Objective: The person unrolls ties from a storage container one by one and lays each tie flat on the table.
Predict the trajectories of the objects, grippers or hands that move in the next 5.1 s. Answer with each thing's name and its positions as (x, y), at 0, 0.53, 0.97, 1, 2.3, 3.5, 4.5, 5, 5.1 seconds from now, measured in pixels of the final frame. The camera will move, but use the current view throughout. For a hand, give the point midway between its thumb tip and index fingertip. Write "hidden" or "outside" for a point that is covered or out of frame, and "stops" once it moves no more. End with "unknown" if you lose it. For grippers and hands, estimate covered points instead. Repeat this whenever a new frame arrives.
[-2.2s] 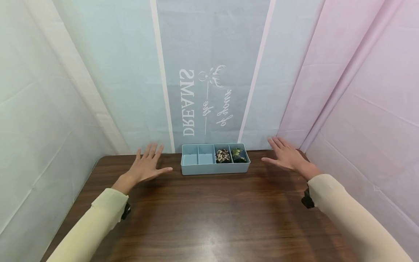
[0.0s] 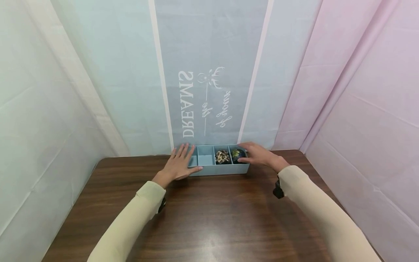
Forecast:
navy necktie with green flowers: (238, 155) (238, 155) (238, 155) (237, 155) (238, 154) (243, 152) (238, 163) (233, 168) (233, 170)
right hand: (241, 153) (238, 155) (237, 156) (237, 156) (238, 154) (244, 149) (238, 159) (234, 165) (233, 167)

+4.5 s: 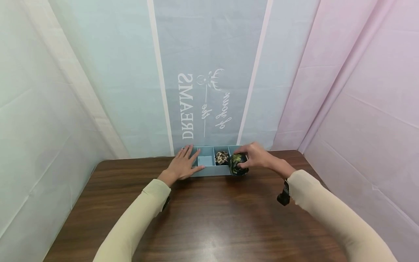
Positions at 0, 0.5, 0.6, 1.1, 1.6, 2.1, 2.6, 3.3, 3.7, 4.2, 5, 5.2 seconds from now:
navy necktie with green flowers: (238, 164) (234, 169) (233, 171) (230, 178) (226, 182) (222, 184) stops
right hand: (239, 161) (235, 166) (234, 168) (230, 174) (226, 179) (221, 182) stops

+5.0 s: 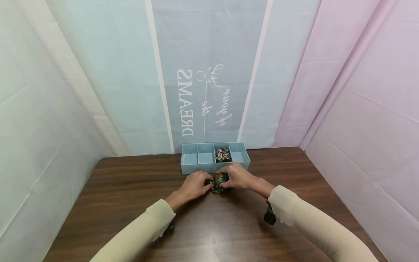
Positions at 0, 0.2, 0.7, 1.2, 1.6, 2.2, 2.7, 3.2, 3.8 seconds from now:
navy necktie with green flowers: (220, 183) (220, 183) (222, 183) (224, 185) (226, 184) (228, 183) (229, 184) (228, 186) (226, 188)
left hand: (216, 184) (216, 184) (215, 184) (217, 185) (221, 189) (223, 188) (222, 189) (219, 192) (215, 195)
right hand: (220, 180) (221, 181) (225, 180) (229, 183) (231, 182) (236, 181) stops

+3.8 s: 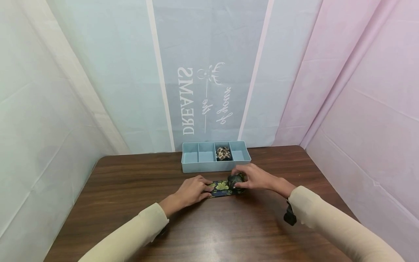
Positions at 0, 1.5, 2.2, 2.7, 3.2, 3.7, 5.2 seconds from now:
left hand: (216, 193) (214, 190) (226, 191) (225, 193) (224, 193) (220, 193) (214, 194)
right hand: (236, 182) (244, 182) (243, 181) (244, 183) (244, 183) (245, 183) (253, 182)

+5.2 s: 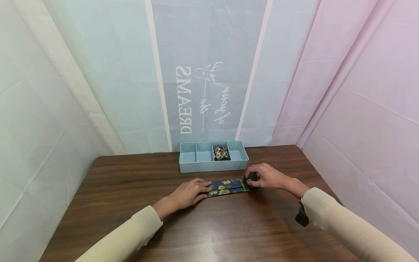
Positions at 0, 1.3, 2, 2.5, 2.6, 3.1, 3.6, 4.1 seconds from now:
left hand: (212, 194) (208, 195) (220, 190) (227, 191) (226, 191) (226, 193) (221, 194) (216, 195)
right hand: (251, 181) (260, 181) (261, 179) stops

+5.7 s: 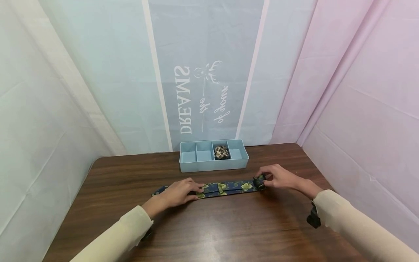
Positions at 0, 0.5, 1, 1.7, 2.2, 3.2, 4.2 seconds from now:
left hand: (204, 196) (199, 197) (197, 198) (213, 190) (222, 193) (217, 195) (210, 196)

